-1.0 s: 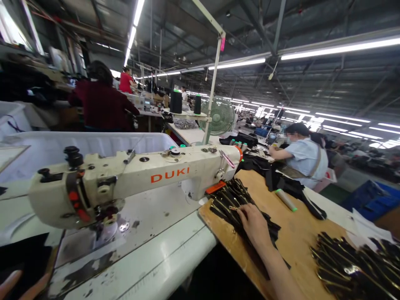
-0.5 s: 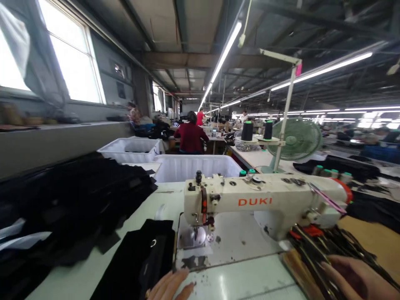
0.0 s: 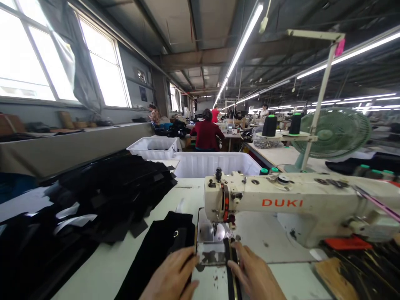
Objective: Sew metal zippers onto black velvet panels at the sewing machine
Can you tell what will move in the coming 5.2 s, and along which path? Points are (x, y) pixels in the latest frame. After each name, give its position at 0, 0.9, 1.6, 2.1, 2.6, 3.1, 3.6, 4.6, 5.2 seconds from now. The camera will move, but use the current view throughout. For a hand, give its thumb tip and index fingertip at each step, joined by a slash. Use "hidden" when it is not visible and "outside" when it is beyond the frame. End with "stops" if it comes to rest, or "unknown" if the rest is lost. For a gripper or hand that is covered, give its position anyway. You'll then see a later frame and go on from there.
brass zipper with black tape: (232, 271) (223, 273) (224, 277) (224, 284) (224, 287) (224, 285) (224, 282) (222, 271) (225, 292)
black velvet panel with ring: hidden (191, 256) (190, 263) (188, 270) (188, 272) (188, 269) (189, 267) (189, 256) (185, 275)
right hand: (233, 263)/(228, 251) (224, 271)/(216, 258) (224, 270)/(217, 258) (226, 271)/(215, 254) (226, 270)/(215, 252) (226, 269)/(215, 251) (227, 269)/(216, 247) (226, 253)/(216, 234) outside/(223, 282)

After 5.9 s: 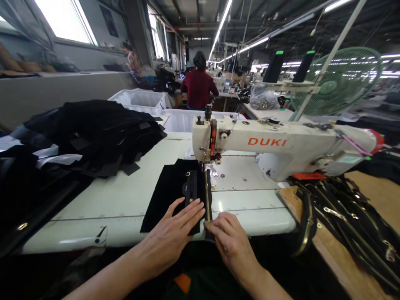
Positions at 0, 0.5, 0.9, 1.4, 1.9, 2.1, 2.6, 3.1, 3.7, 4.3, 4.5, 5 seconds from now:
brass zipper with black tape: (208, 203) (207, 202) (207, 201) (207, 193) (207, 199) (207, 200) (205, 197) (205, 195) (207, 190) (205, 173) stops
black velvet panel with ring: (175, 196) (176, 195) (176, 194) (177, 180) (179, 182) (179, 182) (180, 185) (182, 184) (179, 178) (179, 164) (178, 161) (179, 160)
left hand: (186, 228)/(209, 212) (189, 237)/(210, 214) (194, 225)/(213, 213) (199, 208)/(213, 194) (199, 227)/(212, 196) (201, 226)/(213, 197) (203, 226)/(215, 200) (203, 226)/(215, 199) (198, 221)/(210, 192) (198, 200)/(208, 178) (198, 197)/(207, 176) (198, 193)/(206, 172)
right hand: (214, 232)/(201, 223) (215, 233)/(203, 226) (215, 198)/(202, 188) (216, 183)/(205, 175) (212, 173)/(211, 173) (213, 173)/(212, 175) (212, 171)/(212, 172) (207, 164)/(209, 160) (214, 182)/(204, 175) (214, 184)/(203, 181) (213, 184)/(202, 178) (215, 183)/(203, 174)

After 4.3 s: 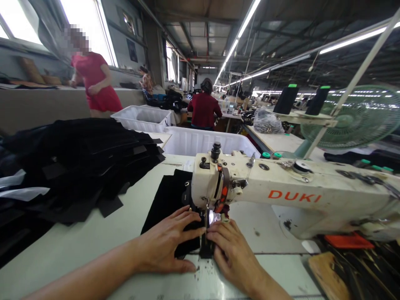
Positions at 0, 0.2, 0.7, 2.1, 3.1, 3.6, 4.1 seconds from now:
brass zipper with black tape: (206, 225) (206, 219) (206, 220) (207, 249) (208, 268) (207, 263) (208, 260)
black velvet panel with ring: (172, 208) (172, 203) (173, 201) (247, 242) (249, 268) (247, 260) (249, 259)
plain black velvet panel: hidden hidden hidden (103, 154) (165, 266) (166, 259) (167, 256)
left hand: (193, 277)/(210, 234) (193, 268)/(209, 232) (194, 259)/(207, 222) (109, 156)/(109, 151) (199, 289)/(211, 249) (191, 274)/(213, 244) (187, 283)/(210, 246)
right hand: (217, 246)/(203, 241) (217, 244)/(201, 234) (218, 241)/(203, 225) (233, 258)/(218, 250) (226, 291)/(205, 275) (228, 291)/(205, 273) (224, 289)/(205, 273)

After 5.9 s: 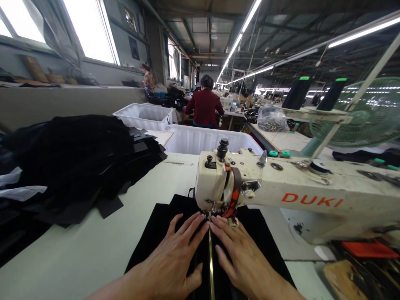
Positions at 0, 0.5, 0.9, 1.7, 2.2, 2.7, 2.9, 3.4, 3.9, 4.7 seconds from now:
brass zipper with black tape: (211, 260) (211, 290) (214, 293) (211, 283) (212, 271) (210, 241) (209, 231) (210, 216) stops
black velvet panel with ring: (249, 252) (260, 286) (268, 297) (260, 288) (261, 277) (253, 246) (249, 237) (247, 225) (247, 222) (247, 219)
plain black velvet panel: (170, 248) (159, 284) (158, 289) (157, 286) (158, 285) (165, 243) (169, 229) (176, 210) (176, 206) (175, 203)
left hand: (195, 266)/(212, 227) outside/(213, 295) outside outside outside outside/(217, 287) (183, 288)/(215, 265) (194, 247)/(211, 231) (194, 241)/(211, 227) (192, 235)/(210, 226)
right hand: (222, 250)/(208, 226) outside/(212, 283) outside outside outside (216, 273)/(208, 280) (213, 259)/(206, 263) (211, 229)/(206, 230) (214, 220)/(213, 213) (214, 229)/(205, 219)

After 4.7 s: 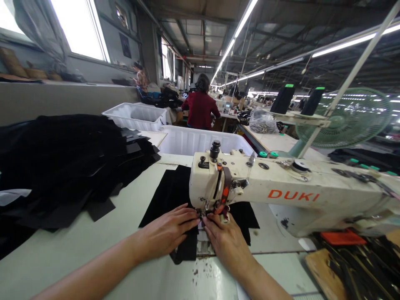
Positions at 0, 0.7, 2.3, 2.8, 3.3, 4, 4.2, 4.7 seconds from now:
black velvet panel with ring: hidden hidden outside hidden hidden (140, 266) (163, 275) (164, 255)
brass zipper with black tape: outside outside outside outside outside (214, 270) (209, 273) (207, 271)

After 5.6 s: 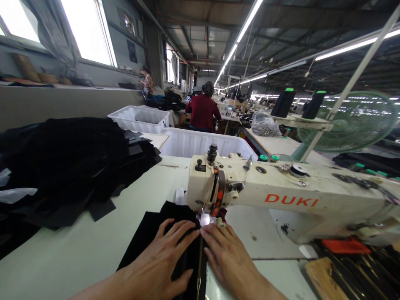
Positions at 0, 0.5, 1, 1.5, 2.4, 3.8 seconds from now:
black velvet panel with ring: (164, 252) (165, 249) (164, 249) (150, 281) (152, 290) (161, 240)
brass zipper with black tape: (201, 267) (203, 264) (203, 264) outside outside (204, 258)
left hand: (185, 267)/(204, 232) (187, 262)/(203, 227) (187, 258)/(203, 227) outside outside (185, 290)/(213, 275)
right hand: (208, 246)/(198, 230) (209, 241)/(199, 226) (210, 240)/(199, 225) outside outside (221, 241)/(213, 230)

